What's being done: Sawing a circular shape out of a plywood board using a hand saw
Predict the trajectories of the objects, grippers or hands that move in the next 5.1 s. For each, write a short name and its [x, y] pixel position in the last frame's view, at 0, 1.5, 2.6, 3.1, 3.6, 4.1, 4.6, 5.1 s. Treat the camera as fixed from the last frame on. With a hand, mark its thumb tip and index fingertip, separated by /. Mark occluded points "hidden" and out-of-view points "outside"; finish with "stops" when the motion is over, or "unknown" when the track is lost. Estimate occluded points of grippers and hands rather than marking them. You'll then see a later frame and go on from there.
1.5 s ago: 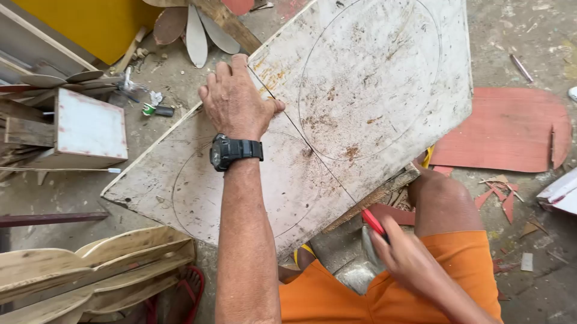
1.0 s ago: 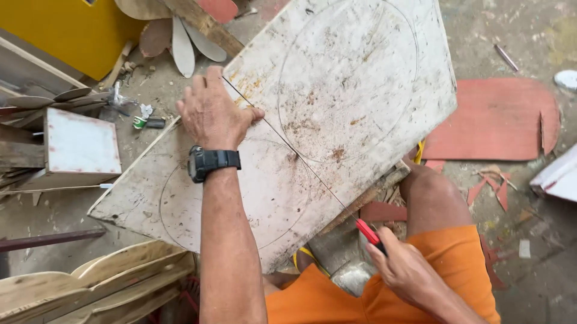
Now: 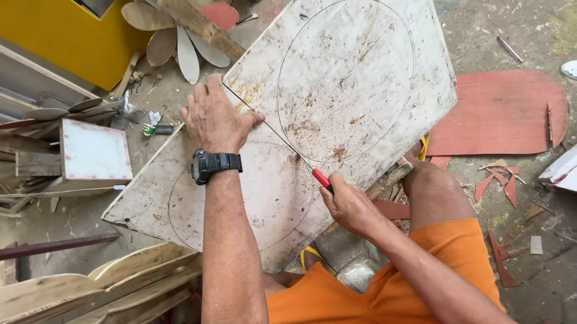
red-handled hand saw: [318, 176] [315, 168] [318, 167] [381, 222] [364, 209] [319, 165] [334, 179] [400, 240]
left hand: [260, 120]/[222, 79] [264, 116]/[226, 79] [276, 112]/[227, 72] stops
right hand: [324, 190]/[329, 191] [321, 182]/[326, 186] [322, 179]/[330, 186] [386, 240]/[395, 243] [368, 226]/[384, 235] [322, 179]/[331, 187] [336, 192]/[343, 202] [406, 261]/[422, 267]

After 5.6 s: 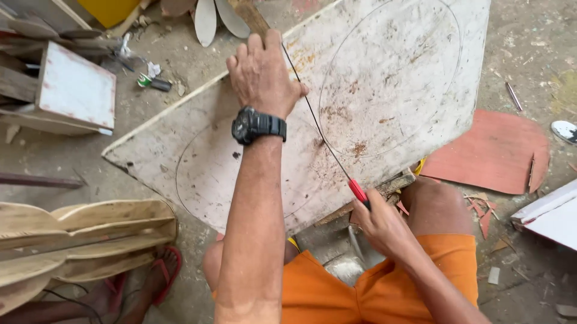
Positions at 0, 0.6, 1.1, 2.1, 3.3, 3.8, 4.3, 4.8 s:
red-handled hand saw: [355, 187] [339, 160] [349, 178] [369, 194] [336, 153] [335, 152] [330, 148] [340, 151]
white plywood board with drawn circles: [316, 123] [318, 121] [315, 120] [308, 118] [309, 119] [308, 118] [304, 120] [311, 117]
left hand: [309, 88]/[275, 43] [311, 89]/[279, 41] [307, 86]/[281, 35] [277, 73]/[282, 32] [285, 64]/[285, 32] [280, 65]/[279, 25] [283, 66]/[282, 31] [285, 66]/[285, 26]
right hand: [356, 203]/[370, 212] [339, 174]/[351, 183] [354, 196]/[347, 170] [379, 228]/[373, 197] [343, 175]/[337, 143] [342, 170]/[343, 161] [332, 163]/[337, 170] [346, 172]/[349, 170]

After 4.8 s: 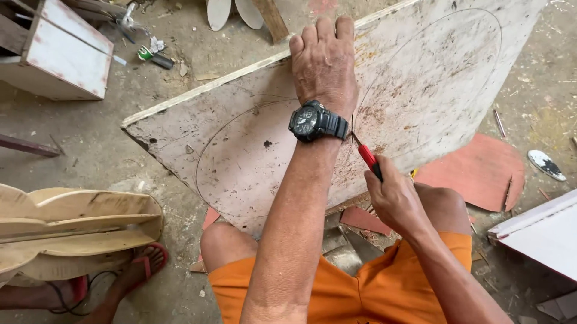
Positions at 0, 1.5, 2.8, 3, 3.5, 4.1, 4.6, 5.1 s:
red-handled hand saw: [364, 152] [370, 168] [381, 192] [402, 239] [374, 177] [358, 152] [359, 153] [393, 225]
left hand: [329, 61]/[340, 22] [327, 66]/[341, 20] [328, 65]/[340, 27] [326, 68]/[339, 26] [348, 79]/[339, 25] [349, 85]/[340, 21] [331, 66]/[343, 24] [343, 87]/[333, 23]
right hand: [369, 172]/[371, 171] [373, 195]/[377, 202] [383, 214]/[386, 212] [404, 262]/[409, 260] [375, 198]/[385, 205] [360, 170]/[370, 177] [361, 171]/[367, 181] [395, 249]/[408, 254]

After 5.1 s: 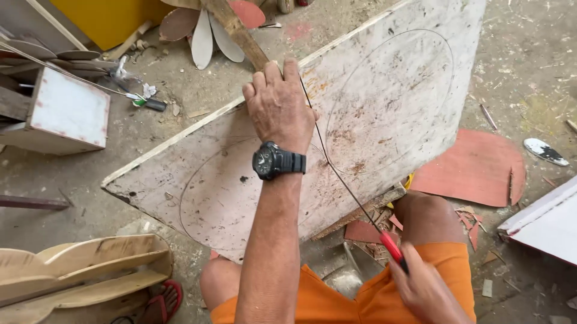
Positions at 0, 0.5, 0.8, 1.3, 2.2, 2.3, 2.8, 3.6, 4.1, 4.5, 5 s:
red-handled hand saw: [386, 239] [377, 236] [363, 210] [398, 253] [339, 174] [341, 178] [350, 191] [338, 173] [394, 248] [336, 174] [365, 209]
left hand: [310, 112]/[288, 58] [315, 112]/[288, 69] [308, 110]/[292, 67] [305, 105]/[284, 49] [293, 102]/[294, 61] [295, 101]/[292, 58] [296, 107]/[292, 58] [311, 108]/[288, 58] [304, 108]/[290, 60] [310, 111]/[291, 65] [302, 108]/[289, 60]
right hand: [391, 264]/[404, 268] [382, 258]/[391, 259] [366, 228]/[379, 234] [402, 276]/[415, 282] [343, 192]/[355, 197] [344, 195]/[355, 204] [351, 206]/[360, 215] [340, 190]/[350, 194] [399, 271]/[410, 275] [340, 193]/[352, 198] [367, 228]/[379, 233]

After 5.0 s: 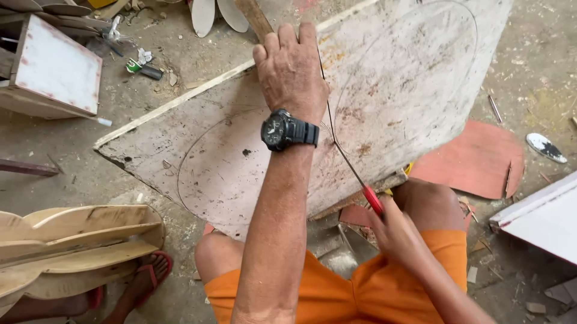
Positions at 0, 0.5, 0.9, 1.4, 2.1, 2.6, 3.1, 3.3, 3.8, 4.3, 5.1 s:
red-handled hand saw: [370, 194] [388, 229] [340, 154] [374, 216] [370, 201] [345, 160] [395, 244] [355, 180] [396, 248] [360, 187] [369, 201]
left hand: [313, 81]/[305, 25] [317, 83]/[301, 23] [325, 89]/[301, 26] [320, 87]/[301, 29] [322, 85]/[299, 29] [325, 88]/[302, 24] [313, 81]/[301, 28] [304, 78]/[304, 29] [325, 86]/[296, 29] [325, 87]/[300, 37] [308, 78]/[300, 26]
right hand: [369, 213]/[381, 219] [390, 253]/[401, 257] [341, 172]/[349, 178] [382, 240]/[380, 246] [375, 226]/[377, 226] [349, 172]/[357, 184] [402, 266]/[411, 277] [357, 192]/[363, 200] [403, 271]/[412, 281] [363, 200]/[375, 213] [373, 219]/[383, 228]

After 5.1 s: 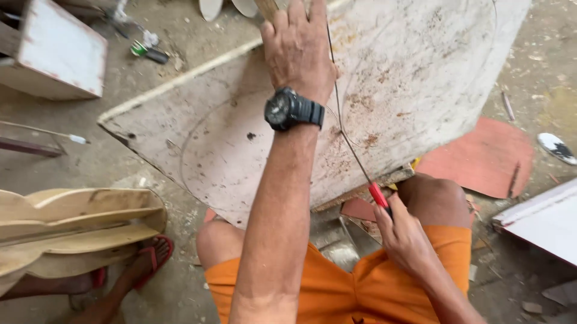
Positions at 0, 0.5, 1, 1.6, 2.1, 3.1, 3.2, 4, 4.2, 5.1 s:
red-handled hand saw: [376, 191] [355, 158] [374, 191] [351, 149] [354, 152] [346, 137] [346, 138] [387, 223] [358, 170] [350, 150]
left hand: [319, 59]/[314, 0] [329, 68]/[317, 7] [329, 70]/[316, 10] [307, 48]/[315, 1] [314, 59]/[317, 7] [320, 65]/[314, 8] [341, 77]/[320, 13] [331, 74]/[313, 7] stops
right hand: [379, 209]/[389, 218] [356, 171]/[364, 185] [375, 205]/[388, 216] [352, 164]/[359, 173] [358, 168]/[368, 181] [347, 150]/[357, 163] [347, 151]/[354, 166] [392, 240]/[395, 245] [358, 181]/[366, 194] [351, 160]/[360, 177]

